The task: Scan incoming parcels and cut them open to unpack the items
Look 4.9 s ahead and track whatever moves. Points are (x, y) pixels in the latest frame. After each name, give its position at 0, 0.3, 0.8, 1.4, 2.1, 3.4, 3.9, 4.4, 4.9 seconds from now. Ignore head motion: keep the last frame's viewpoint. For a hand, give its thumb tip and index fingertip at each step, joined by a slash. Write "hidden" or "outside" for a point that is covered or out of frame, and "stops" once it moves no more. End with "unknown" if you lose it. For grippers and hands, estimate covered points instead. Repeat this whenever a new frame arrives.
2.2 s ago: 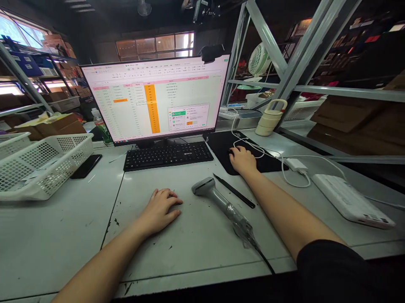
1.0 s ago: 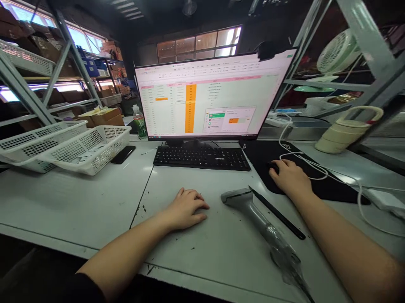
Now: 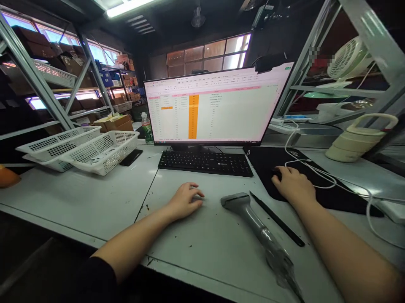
left hand: (201, 205)/(204, 199) (197, 197)/(193, 190) (179, 173)/(172, 166) (182, 174)/(176, 162) stops

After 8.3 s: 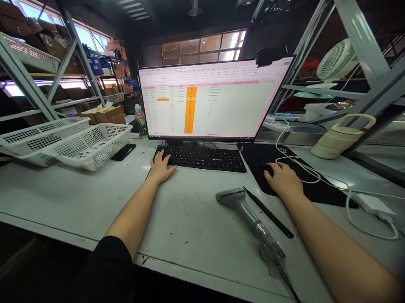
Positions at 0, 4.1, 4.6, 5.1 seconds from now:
gray barcode scanner: (247, 215) (202, 223) (196, 225) (187, 212)
blue plastic mailer parcel: hidden (157, 185) (157, 187) (163, 194)
left hand: (175, 166)/(170, 156) (136, 167)/(140, 159) (138, 171)/(135, 160) (151, 183)/(147, 186)
right hand: (265, 170)/(266, 165) (182, 238)/(182, 201) (176, 245)/(181, 190) (168, 229)/(167, 188)

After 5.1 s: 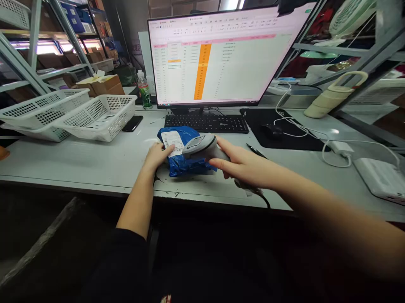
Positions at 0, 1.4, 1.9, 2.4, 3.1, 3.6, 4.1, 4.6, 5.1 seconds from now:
gray barcode scanner: (216, 155) (242, 156) stops
black utility knife: (256, 151) (256, 151) (256, 151) (256, 151) (232, 152) (224, 150) (245, 98) (213, 131) (214, 118)
blue plastic mailer parcel: (184, 153) (178, 150) (178, 150) (177, 150) (184, 149) (187, 154) (192, 142) (181, 164) (181, 161)
left hand: (173, 145)/(168, 149) (161, 144)/(161, 143) unknown
right hand: (208, 163)/(199, 139) (239, 140)/(233, 138) (232, 134)/(227, 133) (257, 151)/(254, 140) (217, 159)/(214, 146) (197, 145)/(198, 148) (192, 111)/(191, 102) (192, 140)/(197, 141) (193, 124)/(191, 124)

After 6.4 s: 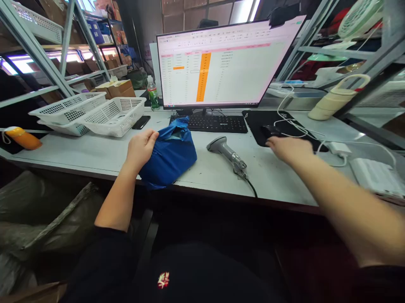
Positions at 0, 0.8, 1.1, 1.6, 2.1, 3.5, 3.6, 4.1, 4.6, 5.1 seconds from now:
gray barcode scanner: (228, 153) (228, 153) (228, 153) (230, 150) (231, 148) (230, 145) stops
black utility knife: (268, 145) (264, 159) stops
blue plastic mailer parcel: (168, 155) (167, 160) (169, 155) (173, 162) (169, 161) (170, 158) (171, 158) (168, 161) (168, 163) (168, 167)
light blue box: (178, 133) (172, 143) (179, 147) (188, 152) (182, 154) (184, 153) (184, 152) (180, 154) stops
left hand: (155, 132)/(153, 141) (167, 138)/(163, 139) (160, 130)/(159, 132) (193, 147)/(190, 145) (201, 176)/(201, 171) (200, 173)/(202, 171) (200, 175)/(202, 172) (184, 185)/(189, 169) (182, 182)/(185, 172) (181, 148)/(181, 146)
right hand: (266, 143)/(268, 144) (175, 150)/(177, 149) (186, 163)/(186, 165) (205, 147)/(204, 141) (225, 151)/(217, 142) (226, 134)/(221, 129) (226, 132)/(221, 129) (202, 161)/(190, 147) (183, 150)/(192, 158) (183, 161)/(183, 154)

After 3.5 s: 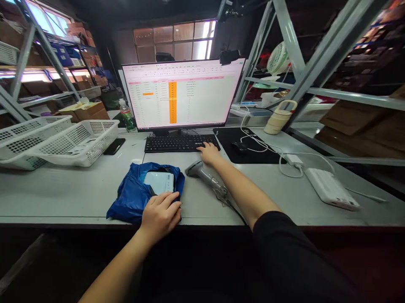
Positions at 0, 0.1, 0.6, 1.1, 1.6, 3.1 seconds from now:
left hand: (178, 206)/(181, 203) (179, 208)/(181, 204) (163, 221)/(166, 202) (160, 220)/(162, 207) (157, 176)/(158, 172) (142, 171)/(151, 157)
right hand: (202, 153)/(197, 148) (202, 152)/(197, 148) (181, 188)/(167, 173) (160, 177)/(171, 183) (160, 191)/(159, 182) (161, 198)/(163, 166)

